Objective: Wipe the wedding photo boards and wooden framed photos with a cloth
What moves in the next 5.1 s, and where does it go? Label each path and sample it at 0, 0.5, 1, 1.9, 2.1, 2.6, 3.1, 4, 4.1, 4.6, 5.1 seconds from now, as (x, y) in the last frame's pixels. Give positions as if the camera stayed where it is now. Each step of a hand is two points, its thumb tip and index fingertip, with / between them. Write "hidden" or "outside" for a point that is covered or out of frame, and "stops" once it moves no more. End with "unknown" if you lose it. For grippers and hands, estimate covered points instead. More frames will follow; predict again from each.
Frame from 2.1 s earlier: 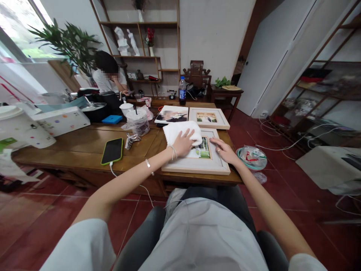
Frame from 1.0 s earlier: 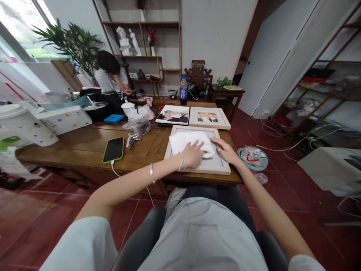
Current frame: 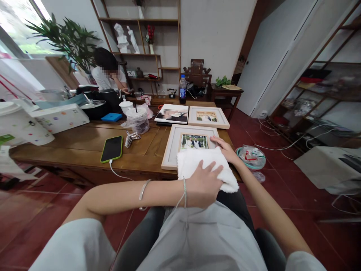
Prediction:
white cloth: (206, 167) (193, 128) (192, 128) (175, 156) (174, 141) (177, 129) (179, 158) (177, 136) (178, 147) (185, 141) (181, 130)
left hand: (218, 188)/(218, 185) (196, 138)/(204, 135) (191, 137)/(196, 138) (175, 171)/(188, 170) (177, 151)/(186, 149) (182, 139)/(188, 137) (185, 174)/(191, 175) (184, 146)/(188, 147) (186, 157)/(189, 159) (193, 154)/(197, 151) (191, 141)/(195, 139)

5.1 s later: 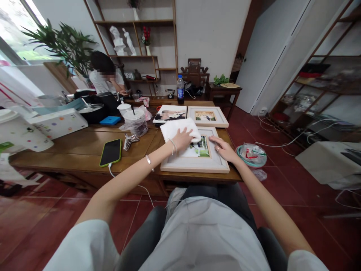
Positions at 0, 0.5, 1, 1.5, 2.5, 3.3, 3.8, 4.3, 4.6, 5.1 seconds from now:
white cloth: (180, 130) (187, 161) (179, 128) (187, 144) (191, 130) (197, 150) (191, 136) (201, 165) (197, 154) (205, 124)
left hand: (190, 141)/(194, 139) (199, 174)/(199, 173) (190, 139)/(193, 136) (199, 156)/(199, 156) (199, 144)/(204, 141) (207, 160)/(210, 159) (203, 149)/(206, 146) (214, 183)/(212, 181) (208, 170)/(207, 168) (201, 134)/(212, 132)

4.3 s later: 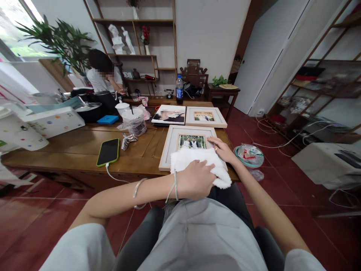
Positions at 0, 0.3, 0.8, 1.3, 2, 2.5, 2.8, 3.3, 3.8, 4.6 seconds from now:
white cloth: (200, 165) (196, 154) (204, 124) (186, 127) (170, 157) (173, 148) (169, 126) (176, 159) (176, 138) (184, 164)
left hand: (213, 183)/(210, 181) (207, 170)/(206, 168) (199, 134)/(210, 132) (185, 134)/(191, 137) (173, 171)/(182, 172) (175, 159)/(183, 158) (175, 135)/(179, 132) (183, 173)/(190, 171) (188, 149)/(191, 144) (195, 178)/(196, 179)

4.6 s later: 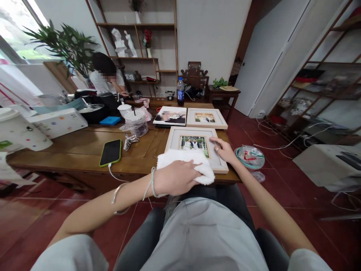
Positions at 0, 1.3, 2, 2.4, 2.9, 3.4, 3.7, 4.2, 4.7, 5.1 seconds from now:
white cloth: (185, 164) (198, 160) (195, 140) (204, 168) (189, 145) (180, 128) (186, 154) (156, 133) (147, 146) (147, 147)
left hand: (196, 179)/(197, 179) (208, 175)/(210, 172) (205, 153)/(210, 152) (216, 184)/(218, 182) (201, 156)/(203, 154) (183, 140)/(192, 139) (186, 164)/(195, 169) (152, 150)/(165, 148) (147, 159)/(153, 160) (150, 160)/(157, 161)
right hand: (216, 148)/(209, 139) (215, 149)/(207, 143) (214, 142)/(209, 136) (212, 145)/(207, 142) (213, 147)/(206, 142) (214, 147)/(207, 141) (214, 147)/(207, 141) (214, 148)/(208, 140) (218, 148)/(213, 136) (220, 151)/(222, 141)

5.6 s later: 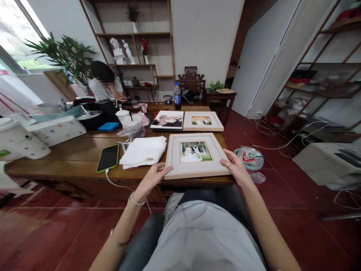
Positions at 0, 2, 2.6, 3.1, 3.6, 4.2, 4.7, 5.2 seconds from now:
white cloth: (144, 151) (144, 151) (144, 151) (144, 151) (144, 151) (144, 151) (140, 151) (173, 151)
wooden framed green wedding photo: (196, 152) (250, 138) (230, 117) (213, 121) (205, 121) (201, 120) stops
wooden framed golden wedding photo: (201, 120) (200, 134) (193, 159) (190, 155) (189, 155) (189, 154) (190, 151) (190, 155)
left hand: (174, 166)/(171, 168) (196, 142)/(194, 140) (173, 178)/(173, 173) (170, 176)/(172, 173) (172, 174)/(170, 174) (172, 173)/(171, 172) (173, 171)/(171, 169) (173, 171)/(171, 169)
right hand: (220, 159)/(222, 149) (293, 171)/(301, 165) (261, 130)/(260, 121) (232, 126)/(231, 121) (221, 125)/(221, 121) (217, 124)/(219, 120) (145, 158)/(152, 149) unknown

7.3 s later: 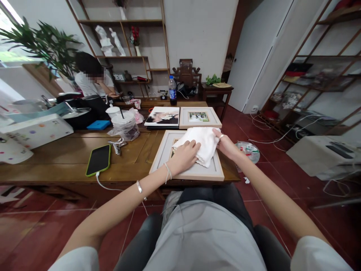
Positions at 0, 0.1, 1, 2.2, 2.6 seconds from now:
white cloth: (199, 144) (199, 143) (208, 137) (207, 130) (213, 157)
left hand: (196, 156)/(199, 151) (198, 157)/(199, 154) (169, 149)/(172, 141) (172, 148)/(175, 141) (172, 148)/(174, 142)
right hand: (211, 132)/(208, 135) (202, 141)/(203, 136) (214, 151)/(206, 144) (207, 140)/(199, 135) (209, 173)/(201, 169)

